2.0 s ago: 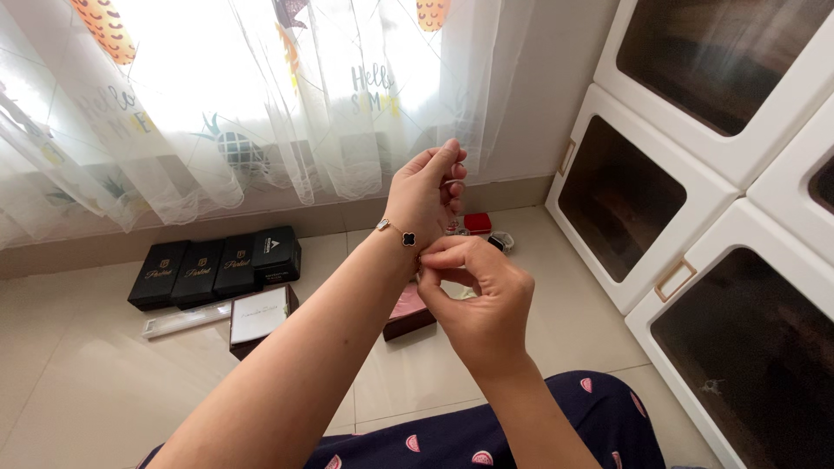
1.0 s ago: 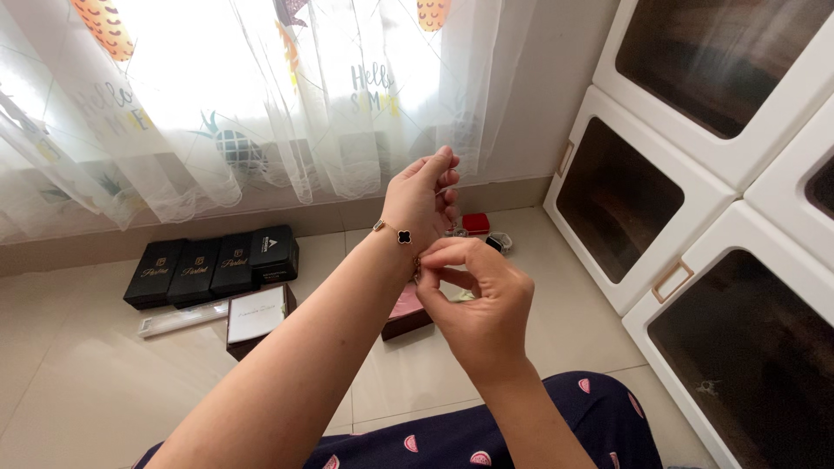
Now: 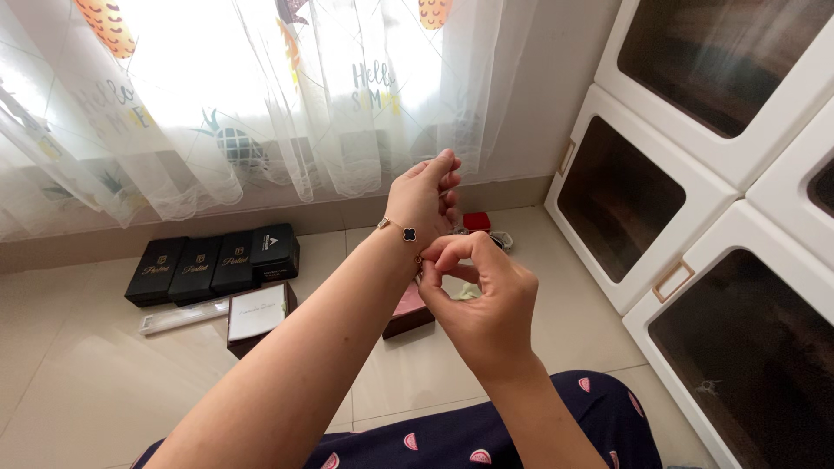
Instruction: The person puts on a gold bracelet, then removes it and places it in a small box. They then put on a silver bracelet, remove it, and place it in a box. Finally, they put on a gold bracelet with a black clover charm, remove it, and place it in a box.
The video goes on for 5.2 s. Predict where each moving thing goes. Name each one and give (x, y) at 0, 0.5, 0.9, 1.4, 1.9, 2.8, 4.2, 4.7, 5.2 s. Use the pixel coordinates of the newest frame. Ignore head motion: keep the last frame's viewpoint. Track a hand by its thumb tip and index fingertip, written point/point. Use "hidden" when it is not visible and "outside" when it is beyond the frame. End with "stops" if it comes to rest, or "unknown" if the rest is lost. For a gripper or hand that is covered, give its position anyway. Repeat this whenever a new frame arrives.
left hand: (448, 152)/(453, 163) (450, 155)/(455, 168) (451, 157)/(457, 169) (443, 159)/(449, 170) (436, 163)/(443, 173) (434, 164)/(441, 175) (441, 163)/(445, 175) stops

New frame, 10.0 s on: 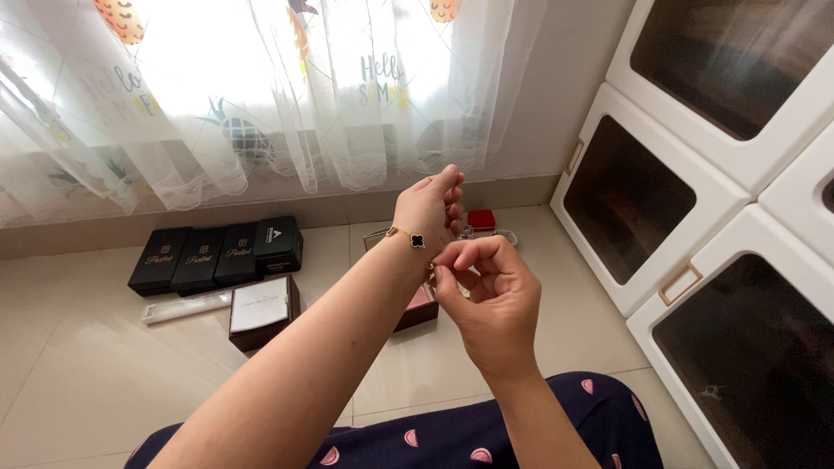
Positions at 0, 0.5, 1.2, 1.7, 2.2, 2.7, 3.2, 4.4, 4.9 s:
gold bracelet with black clover charms: (417, 241) (418, 242) (417, 249) (416, 246) (418, 248) (418, 249) (408, 222) (338, 208) (367, 223)
left hand: (453, 167)/(458, 179) (455, 166)/(460, 179) (478, 161)/(484, 175) (481, 156)/(486, 172) (483, 157)/(487, 174) (479, 162)/(483, 177) (500, 170)/(492, 181) (454, 179)/(444, 71) (444, 200)/(473, 125)
right hand: (438, 270)/(457, 269) (438, 267)/(457, 267) (434, 268)/(454, 266) (437, 272)/(456, 267) (433, 273)/(454, 270) (431, 274)/(452, 271) (454, 260)/(478, 241) (457, 210)/(482, 121) (501, 88)/(401, 105)

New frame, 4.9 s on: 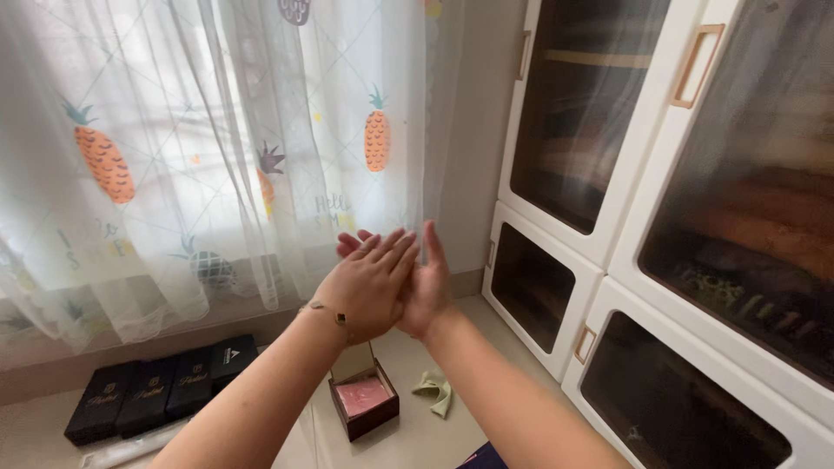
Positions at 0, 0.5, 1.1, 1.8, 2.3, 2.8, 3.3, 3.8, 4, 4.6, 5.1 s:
gold bracelet with black clover charms: (341, 318) (314, 309) (270, 293) (311, 337) (334, 329) (381, 323) (386, 333) (389, 354) stops
left hand: (395, 296)/(409, 247) (378, 254)/(401, 265) (259, 252)/(335, 262) (398, 296)/(397, 230) (410, 295)/(413, 231) (422, 252)/(423, 252) (421, 251)/(436, 268) (415, 285)/(431, 288) (390, 302)/(413, 300) (384, 311)/(399, 304) (377, 314)/(390, 307)
right hand: (421, 228)/(362, 239) (384, 243)/(363, 248) (399, 216)/(359, 250) (451, 242)/(398, 258) (458, 316)/(420, 319) (469, 335)/(437, 331) (460, 334)/(430, 333) (415, 352)/(413, 346) (419, 354)/(418, 348) (409, 368)/(410, 357) (414, 357)/(411, 351)

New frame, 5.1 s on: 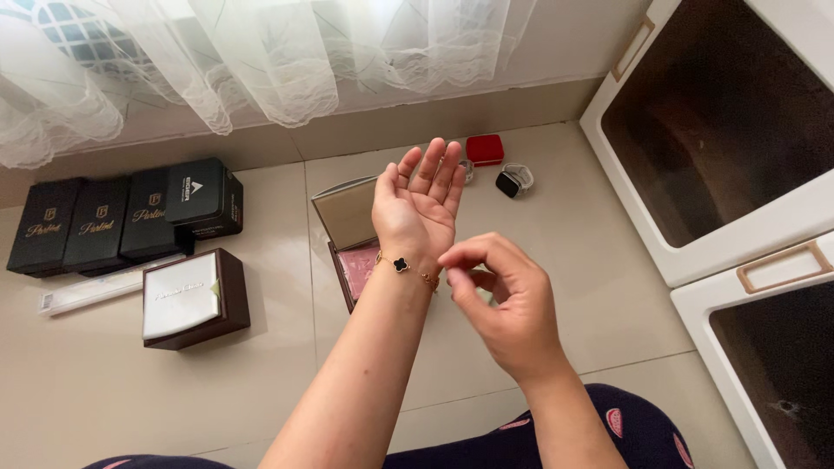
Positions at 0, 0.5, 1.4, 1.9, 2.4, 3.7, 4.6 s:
gold bracelet with black clover charms: (400, 264) (402, 264) (409, 260) (396, 257) (402, 261) (403, 268) (484, 219)
left hand: (391, 166)/(416, 154) (401, 173)/(423, 161) (387, 142)/(413, 137) (389, 143)/(413, 133) (394, 154)/(417, 143) (411, 167)/(433, 158) (400, 137)/(433, 129)
right hand: (449, 275)/(444, 266) (433, 287)/(438, 279) (437, 281)/(440, 275) (443, 277)/(445, 269) (435, 281)/(441, 274) (428, 283)/(441, 281) (495, 216)/(482, 216)

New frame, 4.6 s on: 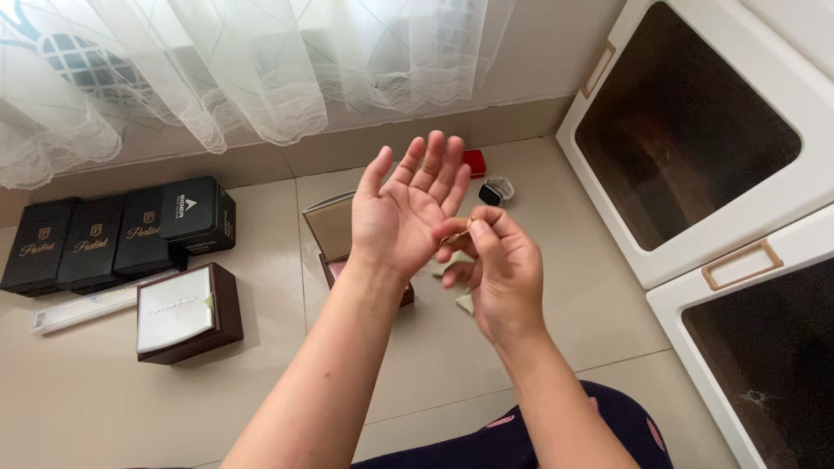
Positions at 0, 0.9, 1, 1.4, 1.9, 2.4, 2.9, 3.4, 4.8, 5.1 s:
gold bracelet with black clover charms: (468, 227) (465, 231) (466, 250) (465, 258) (467, 256) (459, 239) hidden hidden (442, 231) (442, 251)
pink plastic pouch: (336, 270) (336, 270) (336, 270) (336, 270) (383, 271) (378, 247) (368, 335) (353, 275) (373, 307) (358, 304)
brown jewelry box with open hinged lid: (336, 264) (336, 264) (336, 264) (336, 264) (336, 264) (352, 307) (326, 315) stops
left hand: (389, 153)/(418, 145) (459, 233)/(460, 225) (454, 233)/(457, 224) (378, 262)/(377, 243) (374, 294)/(365, 292) (391, 242)/(386, 219) (420, 232)/(425, 234) (419, 241)/(417, 220) (484, 270)/(407, 200) (481, 257)/(399, 194)
right hand: (478, 224)/(466, 224) (472, 223)/(438, 216) (470, 226)/(440, 219) (471, 238)/(448, 226) (469, 238)/(456, 230) (444, 221)/(438, 214) (426, 212)/(436, 209) (414, 202)/(424, 204) (422, 217)/(423, 214) (419, 210)/(415, 202)

